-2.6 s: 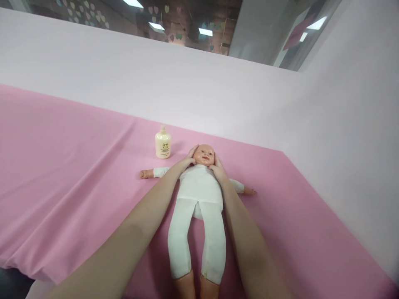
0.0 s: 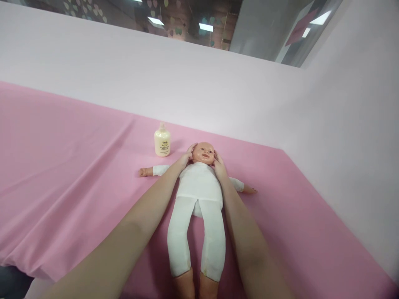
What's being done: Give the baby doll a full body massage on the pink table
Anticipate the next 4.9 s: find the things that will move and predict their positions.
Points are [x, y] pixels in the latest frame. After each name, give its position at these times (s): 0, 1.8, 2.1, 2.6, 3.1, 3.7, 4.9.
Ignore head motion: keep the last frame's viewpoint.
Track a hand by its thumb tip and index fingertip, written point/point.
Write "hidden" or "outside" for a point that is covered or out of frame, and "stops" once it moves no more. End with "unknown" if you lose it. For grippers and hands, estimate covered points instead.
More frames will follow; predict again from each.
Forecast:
left hand: [193, 159]/[197, 143] [199, 148]/[197, 143] [197, 148]/[197, 143] [194, 156]/[197, 143] [193, 159]/[197, 144] [196, 155]/[196, 143] [201, 149]/[199, 143]

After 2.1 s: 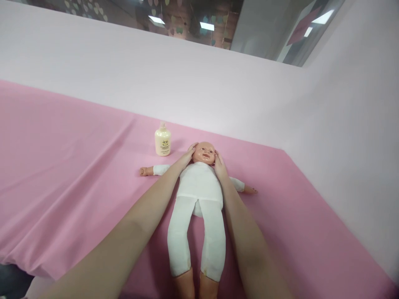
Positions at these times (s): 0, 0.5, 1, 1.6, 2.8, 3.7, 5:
left hand: [197, 148]/[198, 143] [195, 156]/[198, 143] [194, 159]/[198, 143] [196, 155]/[197, 143] [201, 149]/[200, 143] [193, 142]/[195, 145] [187, 119]/[188, 123]
right hand: [213, 153]/[211, 149] [211, 159]/[211, 149] [210, 161]/[211, 149] [212, 155]/[212, 149] [214, 152]/[212, 149] [213, 188]/[212, 177] [199, 206]/[191, 197]

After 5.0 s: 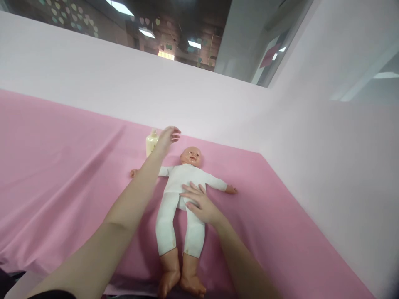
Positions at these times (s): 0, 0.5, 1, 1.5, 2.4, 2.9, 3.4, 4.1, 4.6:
left hand: [174, 126]/[175, 130] [196, 180]/[200, 177] [195, 200]/[203, 195] unknown
right hand: [185, 201]/[178, 195] [179, 205]/[188, 215] [188, 193]/[182, 198] [183, 178]/[178, 174] [181, 183]/[184, 170] [195, 172]/[201, 167] [212, 175]/[214, 173] [165, 238]/[160, 217] [181, 189]/[176, 181]

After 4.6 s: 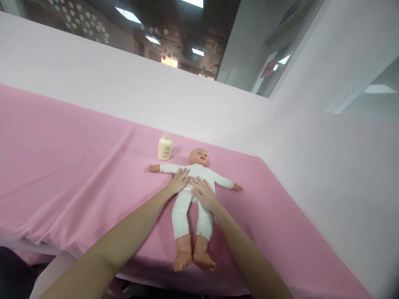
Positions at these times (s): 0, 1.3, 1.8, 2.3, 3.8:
left hand: [188, 176]/[189, 170] [159, 159]/[145, 156] [165, 158]/[166, 155] [172, 161]/[167, 154] [175, 163]/[173, 154]
right hand: [191, 188]/[186, 180] [232, 177]/[244, 179] [230, 175]/[233, 173] [229, 175]/[240, 170] [223, 173]/[234, 165]

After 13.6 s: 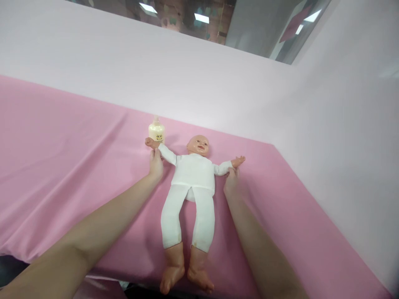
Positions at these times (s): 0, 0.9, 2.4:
left hand: [156, 147]/[161, 148] [185, 164]/[185, 157] [184, 160]/[186, 155]

